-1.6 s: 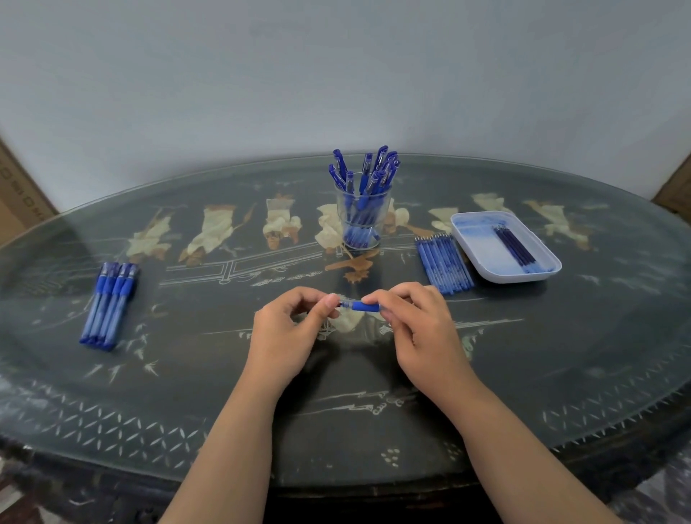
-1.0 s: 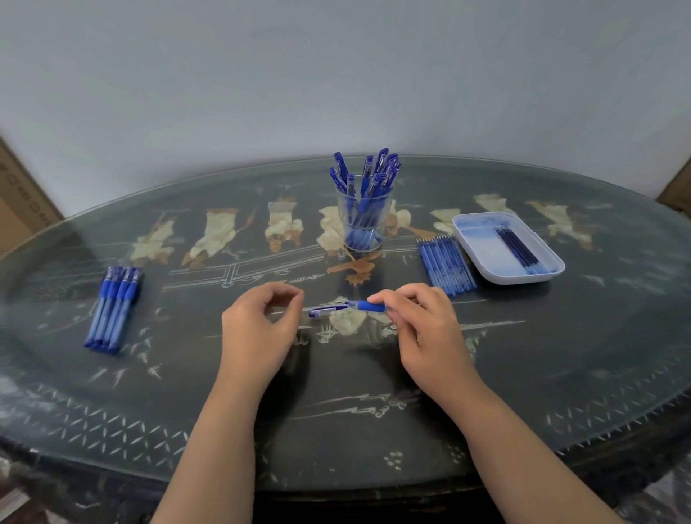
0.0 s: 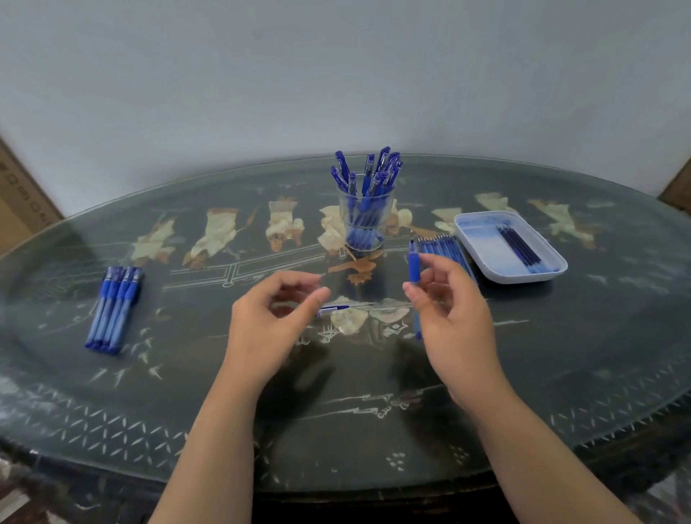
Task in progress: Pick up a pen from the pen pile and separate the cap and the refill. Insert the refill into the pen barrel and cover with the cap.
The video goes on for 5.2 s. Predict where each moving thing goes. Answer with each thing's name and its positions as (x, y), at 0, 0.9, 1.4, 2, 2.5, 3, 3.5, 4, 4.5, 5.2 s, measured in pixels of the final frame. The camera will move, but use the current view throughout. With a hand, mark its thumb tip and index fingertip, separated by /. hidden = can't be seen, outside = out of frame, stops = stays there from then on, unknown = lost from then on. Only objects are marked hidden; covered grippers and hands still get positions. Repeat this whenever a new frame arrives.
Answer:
blue-grip pen barrel: (415, 285) (385, 311) (369, 305) (269, 250) (279, 255) (280, 254) (285, 256) (354, 262) (355, 272) (370, 282)
pale used pen refill: hidden (423, 271) (486, 212) (426, 261) (427, 269) (428, 267) (426, 268) hidden hidden hidden
dark blue ink refill: hidden hidden hidden hidden hidden hidden hidden hidden (502, 228) (423, 186)
left hand: (326, 299)/(319, 286) (362, 350)/(365, 329) (351, 343)/(354, 324) (283, 276)/(273, 265) (288, 280)/(281, 267) (290, 281)/(282, 268) (293, 282)/(286, 268) (354, 293)/(352, 277) (355, 301)/(353, 286) (365, 311)/(364, 295)
right hand: (407, 290)/(405, 261) (423, 290)/(413, 277) (513, 197)/(525, 176) (420, 240)/(417, 228) (417, 253)/(419, 237) (420, 251)/(420, 236) (472, 235)/(469, 227) (527, 267)/(513, 253) (528, 250)/(523, 232) (400, 214)/(393, 204)

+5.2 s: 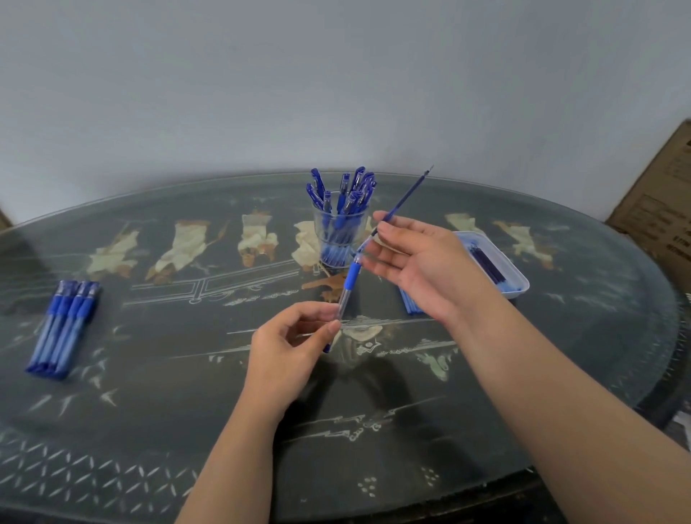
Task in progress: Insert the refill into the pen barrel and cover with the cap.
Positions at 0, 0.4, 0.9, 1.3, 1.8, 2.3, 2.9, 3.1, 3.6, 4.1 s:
blue-grip pen barrel: (344, 300) (346, 302) (335, 298) (244, 287) (248, 296) (282, 299) (294, 303) stops
small metal pen tip cone: (273, 332) (273, 332) (273, 332) (273, 332) (274, 330) (311, 253) (313, 267) (317, 268) (309, 262) (309, 263)
dark blue ink refill: (396, 207) (395, 214) (348, 234) (244, 284) (248, 293) hidden hidden hidden hidden hidden
left hand: (339, 330)/(338, 313) (340, 331)/(341, 316) (329, 326)/(331, 310) (242, 318)/(244, 300) (243, 327)/(246, 310) (266, 329)/(275, 315) (274, 330)/(288, 316) stops
right hand: (374, 234)/(368, 224) (378, 239)/(370, 227) (348, 268)/(335, 253) (305, 322)/(300, 303) (272, 333)/(274, 327) (318, 262)/(311, 255) (320, 273)/(312, 268) (314, 278)/(317, 276) (303, 276)/(314, 262) (308, 276)/(305, 269)

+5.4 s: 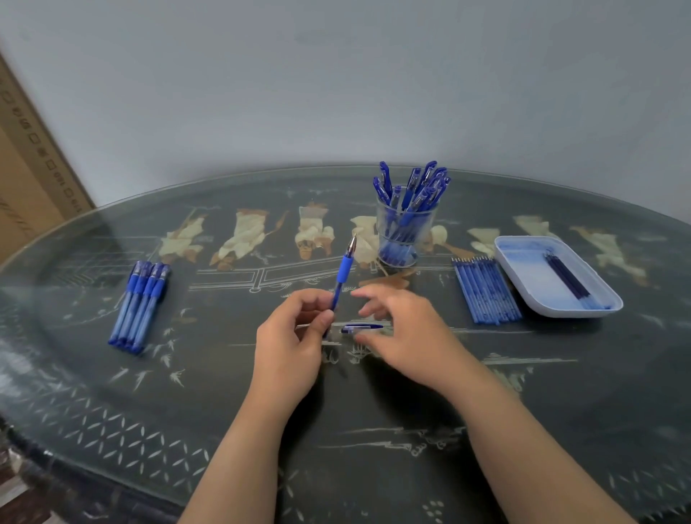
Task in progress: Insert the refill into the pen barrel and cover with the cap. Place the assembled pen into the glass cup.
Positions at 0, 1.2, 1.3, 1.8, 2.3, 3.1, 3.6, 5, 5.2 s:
blue-grip pen barrel: (338, 290) (361, 300) (361, 300) (363, 299) (435, 132) (401, 204) hidden hidden hidden
clear pen cap with blue clip: (362, 327) (386, 256) (386, 255) (385, 258) (462, 73) (404, 171) hidden hidden hidden
blue-grip pen barrel: (151, 308) (151, 308) (151, 308) (151, 308) (151, 308) (151, 308) (151, 308) (166, 286) (210, 279)
clear pen cap with blue clip: (164, 276) (164, 276) (164, 276) (164, 276) (164, 276) (164, 276) (164, 276) (164, 266) (198, 248)
left hand: (324, 321)/(336, 307) (342, 329)/(354, 317) (341, 331)/(353, 318) (345, 328)/(357, 317) (298, 293)/(301, 286) (298, 294)/(303, 287) (216, 291)/(215, 278) (61, 310)/(80, 302) (61, 310)/(82, 303)
right hand: (355, 333)/(347, 294) (385, 268)/(377, 240) (384, 266)/(377, 241) (386, 264)/(376, 244) (467, 73)/(471, 37) (410, 166)/(405, 160) (357, 222)/(342, 203) (180, 292)/(171, 307) (226, 284)/(207, 288)

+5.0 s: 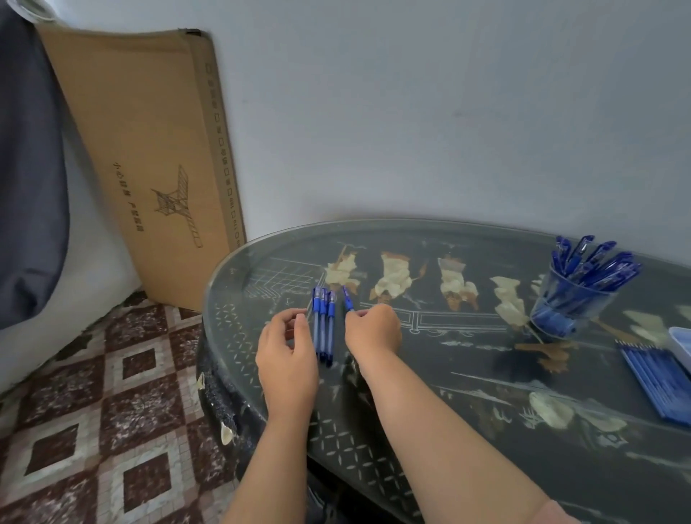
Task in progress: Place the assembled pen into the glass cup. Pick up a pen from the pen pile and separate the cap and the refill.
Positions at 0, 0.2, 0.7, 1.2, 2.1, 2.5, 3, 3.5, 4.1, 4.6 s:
blue-grip pen barrel: (351, 312) (397, 315) (563, 407) (575, 409) (581, 416) (606, 409) (598, 407) stops
clear pen cap with blue clip: (347, 295) (386, 287) (527, 380) (539, 396) (537, 403) (533, 382) (551, 402) stops
small metal pen tip cone: hidden hidden hidden hidden hidden (567, 393) (558, 390) (551, 395) stops
left hand: (297, 319)/(306, 315) (298, 319)/(307, 316) (522, 401)/(530, 361) (526, 405)/(539, 397) (528, 399)/(535, 410) (504, 378)/(518, 387) (540, 410)/(544, 376) (548, 405)/(543, 386) (555, 411)/(545, 380) (543, 402)/(540, 391)
right hand: (357, 319)/(353, 331) (407, 322)/(393, 322) (583, 426)/(573, 418) (580, 414)/(554, 386) (569, 414)/(557, 396) (586, 406)/(588, 397) (576, 404)/(585, 401) (583, 410)/(576, 399) stops

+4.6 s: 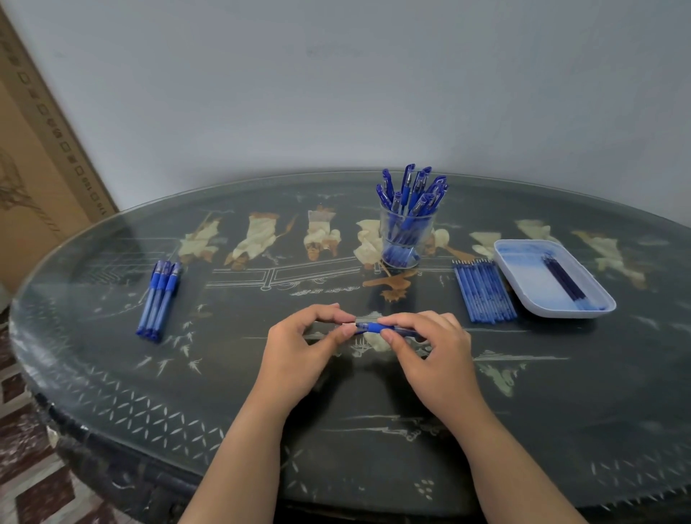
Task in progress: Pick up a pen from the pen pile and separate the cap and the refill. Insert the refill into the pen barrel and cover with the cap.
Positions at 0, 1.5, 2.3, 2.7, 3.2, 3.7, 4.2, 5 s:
blue-grip pen barrel: (394, 330) (399, 326) (397, 324) (396, 328) (292, 267) stops
small metal pen tip cone: (352, 324) (322, 331) hidden hidden (320, 333) stops
pale used pen refill: hidden (360, 318) (428, 287) (450, 291) (487, 225) (463, 289) stops
left hand: (353, 333)/(351, 324) (320, 336)/(329, 312) (390, 355)/(388, 337) (379, 354)/(383, 335) (306, 289)/(295, 279) stops
right hand: (384, 333)/(377, 323) (389, 325)/(384, 315) (419, 305)/(418, 290) (452, 301)/(454, 278) (489, 217)/(487, 198) (454, 270)/(461, 244) (450, 273)/(458, 248) (452, 272)/(455, 249)

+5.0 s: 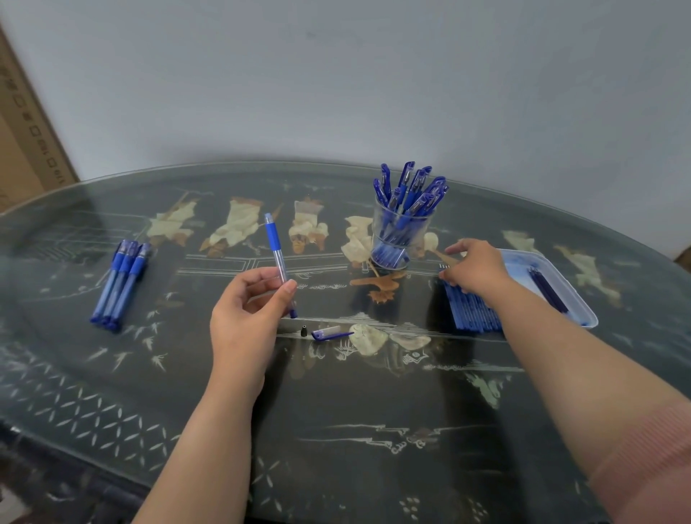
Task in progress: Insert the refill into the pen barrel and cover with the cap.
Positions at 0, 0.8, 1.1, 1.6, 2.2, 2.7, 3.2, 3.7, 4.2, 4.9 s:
blue-grip pen barrel: (281, 263) (301, 272) (303, 272) (301, 272) (316, 280) (312, 282) (309, 277) (273, 261) (331, 290) (345, 301)
small metal pen tip cone: (303, 332) (303, 332) (303, 332) (303, 332) (303, 332) (303, 332) (303, 332) (305, 336) (412, 258) (398, 283)
dark blue ink refill: hidden hidden (541, 287) (525, 188) (377, 192) (363, 179) (324, 211) (272, 257) (334, 288) hidden
left hand: (292, 287)/(282, 276) (308, 295)/(305, 281) (308, 296)/(306, 283) (306, 296)/(305, 281) (310, 304)/(319, 287) (306, 304)/(314, 289) (300, 300)/(308, 283) (273, 290)/(277, 273) (311, 305)/(334, 286) (320, 313)/(346, 298)
right hand: (441, 277)/(445, 253) (556, 306)/(537, 295) (554, 306)/(550, 285) (510, 226)/(530, 185) (362, 206)/(357, 195) (350, 200)/(344, 189) (317, 244)/(308, 231) (297, 333)/(299, 319) (408, 270)/(408, 263) (392, 288)/(398, 287)

